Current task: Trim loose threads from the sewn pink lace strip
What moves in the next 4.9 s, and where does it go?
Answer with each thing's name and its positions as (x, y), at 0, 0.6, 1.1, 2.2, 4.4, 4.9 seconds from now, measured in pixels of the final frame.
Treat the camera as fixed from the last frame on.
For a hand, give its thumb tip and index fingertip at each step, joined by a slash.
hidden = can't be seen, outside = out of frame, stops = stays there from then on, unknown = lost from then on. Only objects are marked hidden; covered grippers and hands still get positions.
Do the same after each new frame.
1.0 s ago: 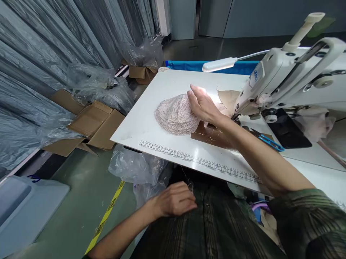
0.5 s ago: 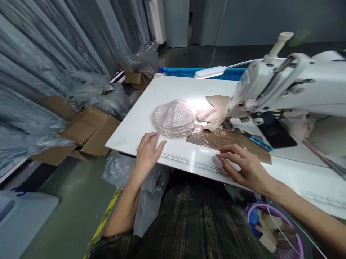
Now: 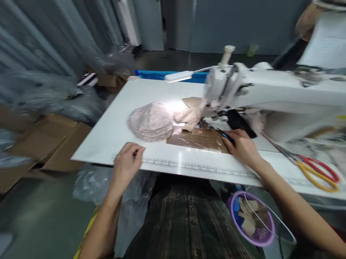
pink lace bundle: (151, 122) (151, 122) (151, 122) (151, 122) (141, 128) (128, 127)
blue thread snips: (226, 136) (167, 145) (141, 145) (161, 144) (219, 143) (219, 143)
left hand: (143, 150)/(144, 153) (140, 143)/(138, 143) (134, 147)/(135, 152) (140, 176)/(140, 189) (138, 116)/(138, 117) unknown
right hand: (224, 139)/(220, 135) (172, 149)/(175, 153) (147, 140)/(154, 154) (165, 140)/(167, 153) (138, 115)/(142, 110) unknown

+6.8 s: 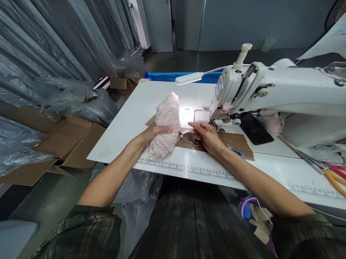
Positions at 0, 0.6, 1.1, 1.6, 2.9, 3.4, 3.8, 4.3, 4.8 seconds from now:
pink lace bundle: (165, 126) (164, 123) (166, 123) (168, 124) hidden hidden hidden (150, 120) hidden
crumpled beige fabric scrap: (187, 137) (179, 136) (172, 149) (185, 165) (191, 164) (190, 163) (183, 161) (181, 138) (186, 130)
left hand: (172, 132)/(175, 127) (169, 123)/(174, 122) (173, 123)/(177, 123) (176, 125)/(177, 125) unknown
right hand: (191, 124)/(190, 129) (192, 129)/(196, 137) (194, 151)/(201, 157) (222, 219)/(222, 224) (200, 133)/(196, 132) (191, 150)/(188, 143) (192, 165)/(189, 159) (188, 150)/(184, 149) (189, 149)/(189, 141)

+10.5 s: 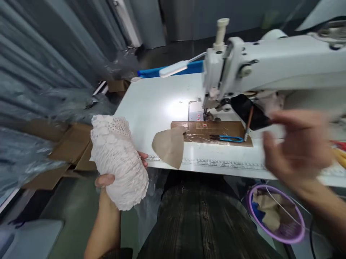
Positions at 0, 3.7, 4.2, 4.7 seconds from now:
pink lace bundle: (119, 162) hidden hidden (133, 87)
pointed beige fabric piece: (169, 146) hidden hidden (144, 97)

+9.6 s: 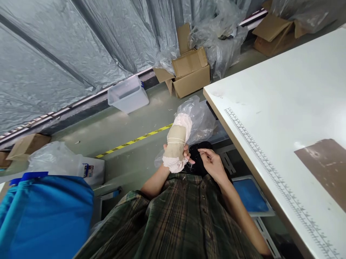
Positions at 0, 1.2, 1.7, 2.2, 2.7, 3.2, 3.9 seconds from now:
pink lace bundle: (177, 142) (212, 142) (241, 105) (250, 113) stops
pointed beige fabric piece: (175, 142) (220, 150) (245, 103) (252, 111) stops
clear plastic bag: (160, 158) (175, 150) (167, 144) (145, 137) (167, 137) (176, 132) (182, 137)
left hand: (165, 140)/(184, 149) (165, 165)/(162, 157) (155, 131)/(155, 132) (144, 100)/(141, 110) (159, 110)/(162, 107) (173, 116)/(176, 115) (162, 112)/(173, 111)
right hand: (200, 153)/(196, 152) (200, 158)/(218, 141) (237, 116)/(267, 91) (157, 154)/(169, 129) (167, 135)/(175, 130) (165, 129)/(172, 123) (189, 128)/(189, 125)

